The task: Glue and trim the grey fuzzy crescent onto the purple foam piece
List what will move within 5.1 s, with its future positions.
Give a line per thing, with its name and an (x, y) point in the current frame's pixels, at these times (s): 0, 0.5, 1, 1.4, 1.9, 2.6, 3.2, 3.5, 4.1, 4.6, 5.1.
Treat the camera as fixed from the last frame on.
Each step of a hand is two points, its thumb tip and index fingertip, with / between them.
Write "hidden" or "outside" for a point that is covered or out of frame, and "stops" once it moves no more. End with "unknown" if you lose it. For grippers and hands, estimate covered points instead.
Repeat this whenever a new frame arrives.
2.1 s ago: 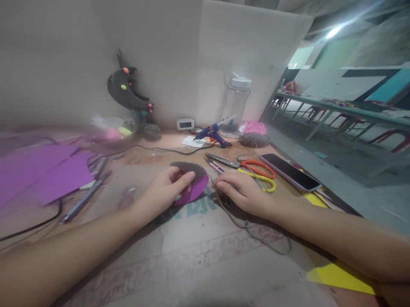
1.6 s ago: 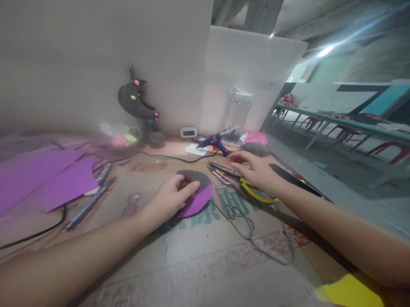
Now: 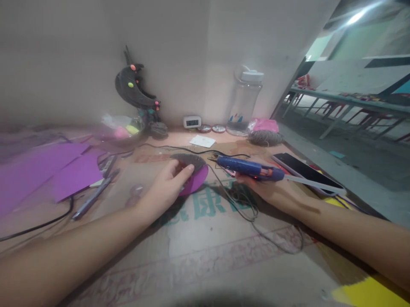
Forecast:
purple foam crescent partly wrapped in grey yarn: (197, 171) (196, 170) (196, 170) (197, 171) (197, 171) (198, 171) (202, 172) (201, 174) (201, 173) (200, 173) (203, 179)
blue hot glue gun: (250, 170) (246, 173) (246, 174) (246, 174) (245, 174) (246, 169) (235, 134) (218, 125) (217, 130) stops
loose grey yarn strand: (251, 221) (251, 221) (251, 221) (251, 221) (251, 221) (251, 221) (251, 221) (251, 221) (251, 221) (247, 217) (248, 212)
left hand: (195, 165)/(195, 167) (194, 164)/(194, 167) (195, 164)/(194, 167) (195, 165)/(194, 167) (196, 165)/(194, 167) (196, 166)/(195, 166) (199, 169)/(199, 173) (199, 169)/(199, 172) (199, 169)/(200, 171) (199, 169)/(199, 171) (202, 175)/(197, 182)
right hand: (237, 176)/(240, 176) (236, 180)/(242, 180) (236, 180)/(242, 180) (236, 180)/(243, 180) (237, 178)/(244, 179) (237, 175)/(241, 174) (232, 142)/(235, 140) (219, 130)/(219, 129) (226, 150)/(223, 139) (215, 176)/(213, 169) (218, 171)/(220, 174)

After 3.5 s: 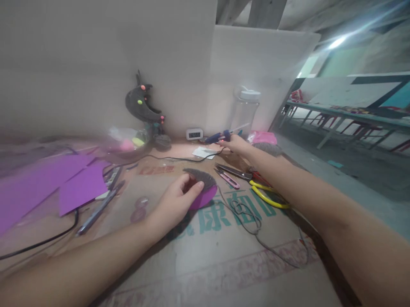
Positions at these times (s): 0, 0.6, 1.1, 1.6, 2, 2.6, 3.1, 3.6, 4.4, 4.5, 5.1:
purple foam crescent partly wrapped in grey yarn: (206, 186) (206, 185) (205, 186) (207, 192) (209, 193) (209, 186) (215, 189) (214, 188) (217, 195) (216, 194) (212, 188)
loose grey yarn strand: (255, 234) (255, 234) (252, 229) (253, 224) (253, 223) (254, 230) (260, 237) (266, 232) (267, 234) (267, 234) (261, 227)
left hand: (204, 181)/(203, 184) (204, 181)/(204, 184) (204, 181)/(203, 183) (206, 188)/(202, 195) (208, 188)/(201, 195) (212, 192)/(213, 185) (209, 188)/(213, 185) (208, 185)/(207, 189) (211, 191)/(210, 194) (210, 189)/(209, 193) (205, 180)/(200, 193)
right hand: (220, 143)/(220, 141) (229, 163)/(226, 152) (219, 188)/(217, 181) (222, 183)/(223, 186) (222, 183)/(222, 184) (223, 198)/(224, 200) (219, 207)/(220, 202) (225, 177)/(227, 168) (222, 190)/(223, 194) (223, 190)/(224, 193) (226, 178)/(229, 192)

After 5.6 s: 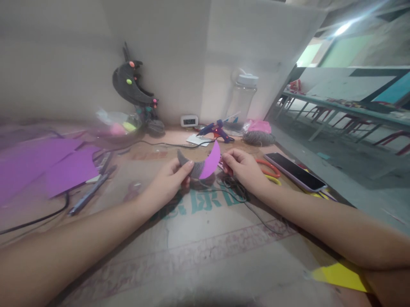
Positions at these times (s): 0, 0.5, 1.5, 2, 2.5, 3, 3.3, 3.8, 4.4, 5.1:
blue hot glue gun: (214, 130) (214, 130) (214, 130) (214, 130) (215, 128) (259, 137) (252, 180) (245, 197) (242, 195) (242, 194)
loose grey yarn strand: (249, 206) (251, 207) (245, 201) (256, 214) (256, 214) (256, 214) (256, 214) hidden hidden hidden
left hand: (195, 162)/(190, 173) (196, 165)/(190, 175) (198, 166)/(191, 177) (202, 168)/(192, 180) (201, 169)/(193, 179) (200, 167)/(192, 179) (198, 167)/(192, 177) (196, 166)/(195, 170) (197, 168)/(198, 170) (198, 168)/(198, 172)
right hand: (221, 154)/(223, 163) (216, 169)/(212, 172) (225, 156)/(221, 155) (228, 143)/(229, 131) (216, 133)/(217, 130) (244, 146)/(243, 150) (237, 184)/(237, 186) (233, 202)/(238, 198) (229, 201)/(238, 197) (229, 199)/(237, 197)

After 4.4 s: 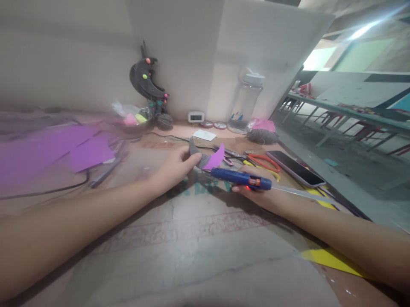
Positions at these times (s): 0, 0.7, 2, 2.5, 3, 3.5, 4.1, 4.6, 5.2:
blue hot glue gun: (241, 178) (241, 178) (241, 178) (243, 176) (244, 174) (246, 170) (246, 169) (247, 167) (262, 136)
left hand: (202, 155)/(202, 158) (202, 156)/(202, 160) (203, 156)/(200, 163) (202, 156)/(197, 163) (203, 156)/(198, 163) (203, 157)/(198, 165) (204, 157)/(201, 164) (205, 160)/(202, 166) (207, 158)/(197, 168)
right hand: (229, 186)/(238, 185) (229, 185)/(237, 185) (231, 184)/(240, 185) (232, 182)/(239, 181) (235, 178)/(243, 181) (236, 175)/(247, 179) (236, 174)/(248, 177) (238, 172)/(244, 174) (253, 140)/(248, 148)

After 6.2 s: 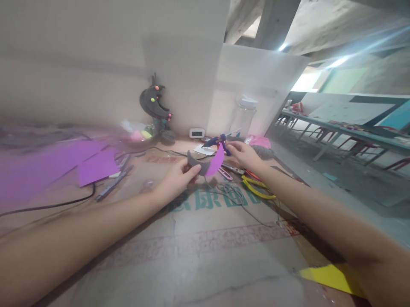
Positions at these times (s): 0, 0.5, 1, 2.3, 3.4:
purple foam crescent partly wrapped in grey yarn: (208, 167) (207, 170) (211, 180) (215, 180) (207, 185)
left hand: (202, 167)/(198, 171) (205, 171)/(202, 171) (210, 180)/(211, 175) (213, 188)/(208, 182) (206, 175)/(206, 181)
right hand: (227, 147)/(225, 147) (206, 192)/(205, 195) (216, 182)/(214, 187) (222, 177)/(217, 174) (217, 181)/(216, 184)

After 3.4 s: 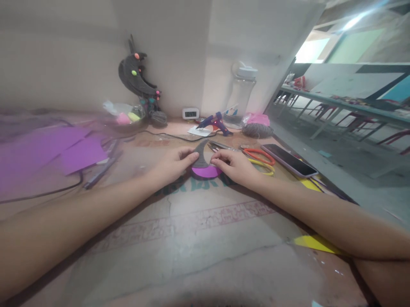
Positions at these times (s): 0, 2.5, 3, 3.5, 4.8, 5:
purple foam crescent partly wrapped in grey yarn: (202, 165) (198, 158) (196, 158) (202, 156) (200, 160) (199, 161)
right hand: (213, 161)/(212, 165) (210, 161)/(211, 166) (211, 162)/(211, 167) (213, 159)/(213, 163) (221, 145)/(211, 148) (220, 146)/(210, 151)

